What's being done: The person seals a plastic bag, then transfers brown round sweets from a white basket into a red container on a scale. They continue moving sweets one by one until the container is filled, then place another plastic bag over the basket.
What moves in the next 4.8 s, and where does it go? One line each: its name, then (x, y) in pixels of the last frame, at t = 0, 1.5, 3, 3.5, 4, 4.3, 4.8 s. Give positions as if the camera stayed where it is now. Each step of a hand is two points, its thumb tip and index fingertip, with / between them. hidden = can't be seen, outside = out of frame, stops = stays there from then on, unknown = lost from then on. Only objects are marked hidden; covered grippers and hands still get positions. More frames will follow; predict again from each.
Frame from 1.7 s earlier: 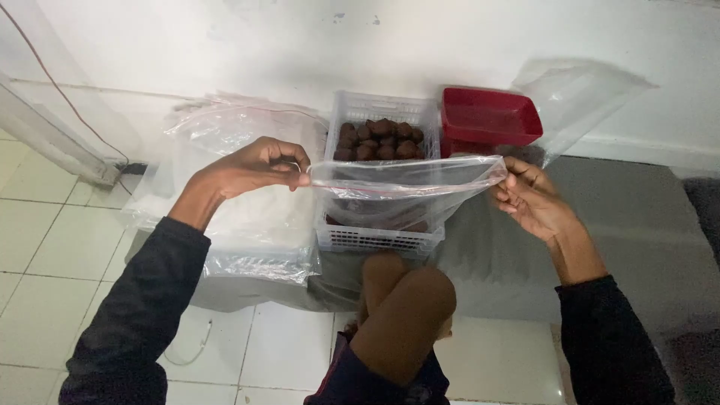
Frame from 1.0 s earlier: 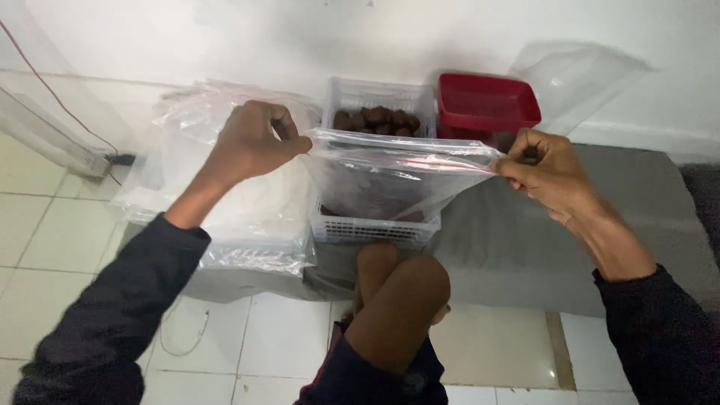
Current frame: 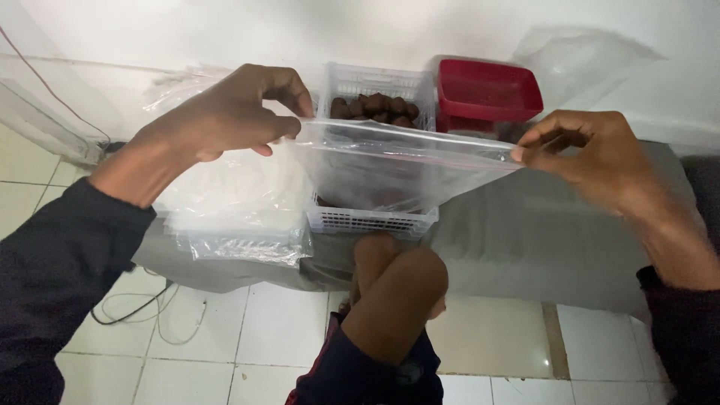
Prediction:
clear zip bag with brown round pieces: (391, 169) (388, 175) (380, 183) (379, 191) (373, 191) (374, 191) (376, 186)
left hand: (292, 127)/(306, 121) (300, 159)/(300, 154) (310, 145)/(313, 135) (312, 142)/(316, 132) (309, 140)/(315, 135) stops
right hand: (514, 156)/(518, 148) (522, 172)/(512, 152) (364, 147)/(361, 144) (328, 149)/(328, 140) (320, 146)/(326, 140) (321, 145)/(326, 142) (340, 147)/(337, 145)

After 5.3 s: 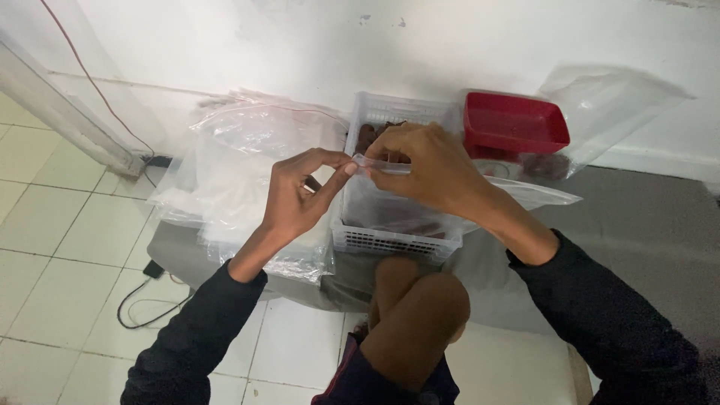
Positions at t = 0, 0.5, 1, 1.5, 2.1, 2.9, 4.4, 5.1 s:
clear zip bag with brown round pieces: (409, 210) (408, 212) (405, 216) (401, 218) (400, 224) (410, 221) (416, 213) (417, 212)
left hand: (352, 165)/(355, 161) (351, 166)/(357, 162) (351, 172)/(341, 177) (343, 187)/(330, 191) (355, 193)/(343, 196) (350, 191)/(331, 196) (325, 188)/(306, 186) (317, 187)/(303, 185)
right hand: (370, 170)/(370, 170) (370, 167)/(367, 169) (369, 174)/(378, 177) (383, 187)/(396, 190) (380, 190)/(391, 191) (411, 188)/(427, 198) (539, 205)/(539, 197) (557, 202)/(553, 195)

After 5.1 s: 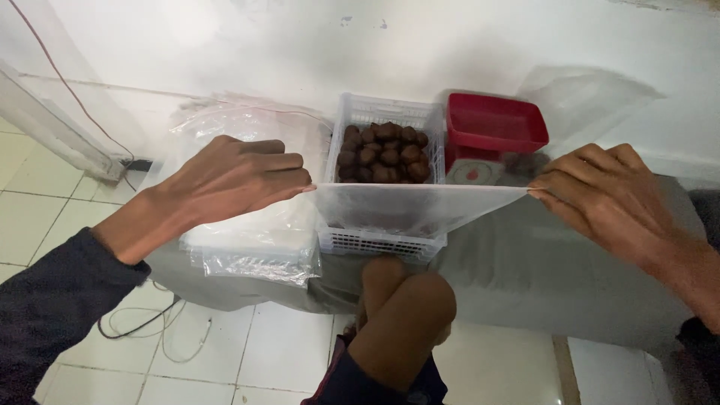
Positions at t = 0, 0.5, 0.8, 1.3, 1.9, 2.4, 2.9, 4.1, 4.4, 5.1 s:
clear zip bag with brown round pieces: (403, 207) (402, 206) (403, 200) (388, 212) (390, 209) (394, 211) (401, 216) (399, 218) (401, 214) (386, 221)
left hand: (303, 183)/(288, 183) (300, 181)/(273, 184) (306, 179)/(277, 184) (343, 168)/(327, 167) (338, 168)/(340, 169) (342, 165)/(343, 169) (346, 165)/(335, 177) (335, 170)/(321, 182) (341, 163)/(333, 168) (323, 188)/(306, 191)
right hand: (539, 194)/(534, 187) (532, 203)/(532, 197) (513, 203)/(516, 188) (361, 176)/(359, 173) (356, 171)/(349, 169) (356, 174)/(363, 179) (358, 178)/(358, 181) (349, 180)/(357, 187) (348, 169)/(363, 178) (348, 187)/(345, 188)

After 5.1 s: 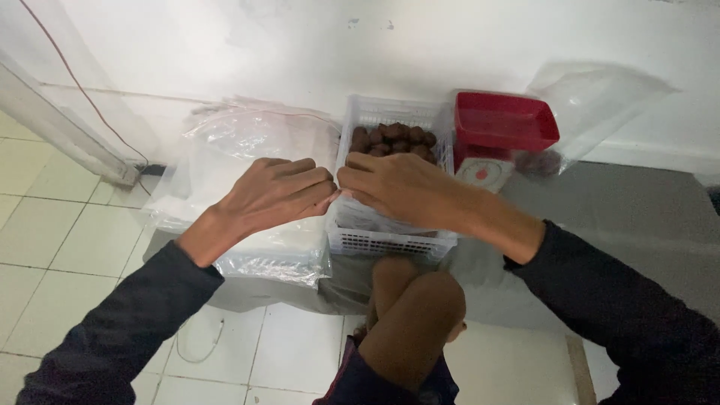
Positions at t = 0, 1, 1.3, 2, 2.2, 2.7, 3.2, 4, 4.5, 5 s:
left hand: (329, 190)/(312, 194) (334, 196)/(325, 192) (334, 209)/(317, 210) (341, 199)/(326, 201) (341, 190)/(319, 205) (338, 193)/(315, 204) (331, 202)/(306, 210) (341, 197)/(328, 205) (340, 198)/(319, 206) (325, 198)/(303, 208)
right hand: (353, 189)/(351, 190) (357, 200)/(351, 195) (364, 207)/(359, 203) (370, 206)/(369, 196) (365, 201)/(374, 194) (372, 199)/(381, 202) (406, 200)/(422, 205) (372, 196)/(385, 199) (391, 190)/(401, 206) (431, 196)/(436, 210)

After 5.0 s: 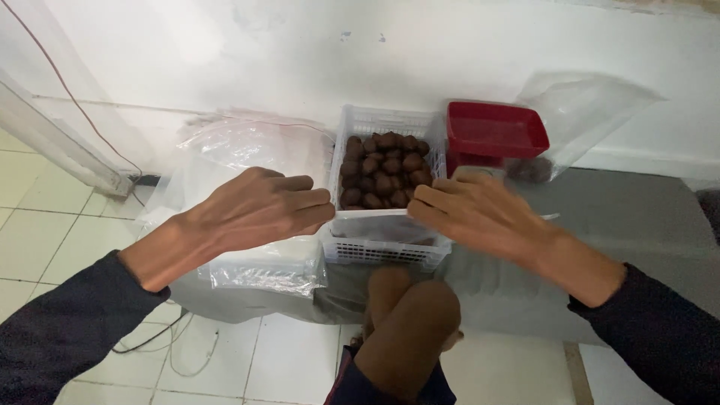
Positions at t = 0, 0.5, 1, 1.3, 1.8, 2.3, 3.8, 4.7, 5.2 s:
clear zip bag with brown round pieces: (394, 227) (403, 227) (381, 234) (378, 234) (399, 231) (410, 225) (424, 229) (420, 229) (417, 227)
left hand: (319, 207)/(298, 217) (325, 206)/(303, 215) (330, 204)/(309, 212) (331, 202)/(311, 211) (332, 212)/(307, 218) (319, 203)/(288, 207) (379, 197)/(390, 205) (366, 185)/(360, 208) (405, 201)/(371, 203)
right hand: (426, 204)/(431, 218) (448, 209)/(466, 216) (358, 209)/(364, 206) (358, 202)/(371, 207) (407, 210)/(424, 217) (444, 196)/(458, 210) (480, 209)/(479, 213) (532, 214)/(538, 225) (527, 218)/(561, 227)

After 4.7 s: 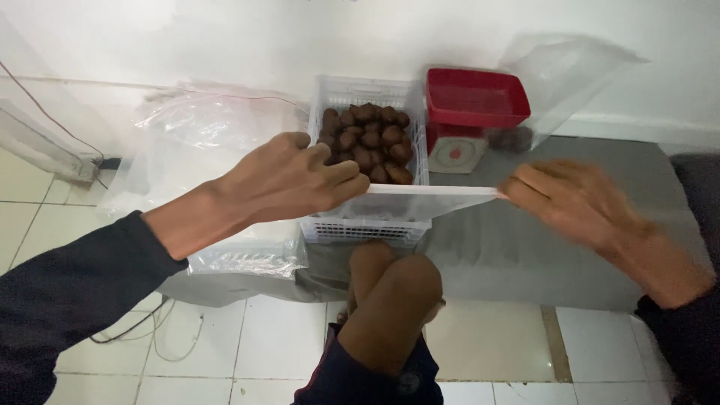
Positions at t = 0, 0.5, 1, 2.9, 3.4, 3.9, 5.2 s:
clear zip bag with brown round pieces: (394, 204) (391, 202) (386, 186) hidden hidden (612, 122) (568, 113)
left hand: (333, 158)/(328, 184) (375, 174)/(339, 178) (315, 147)/(290, 145) (261, 143)/(245, 145) (224, 155)/(205, 165) (182, 176)/(161, 183) (178, 198)/(159, 206)
right hand: (509, 183)/(514, 194) (504, 188)/(538, 195) (514, 175)/(518, 171) unknown

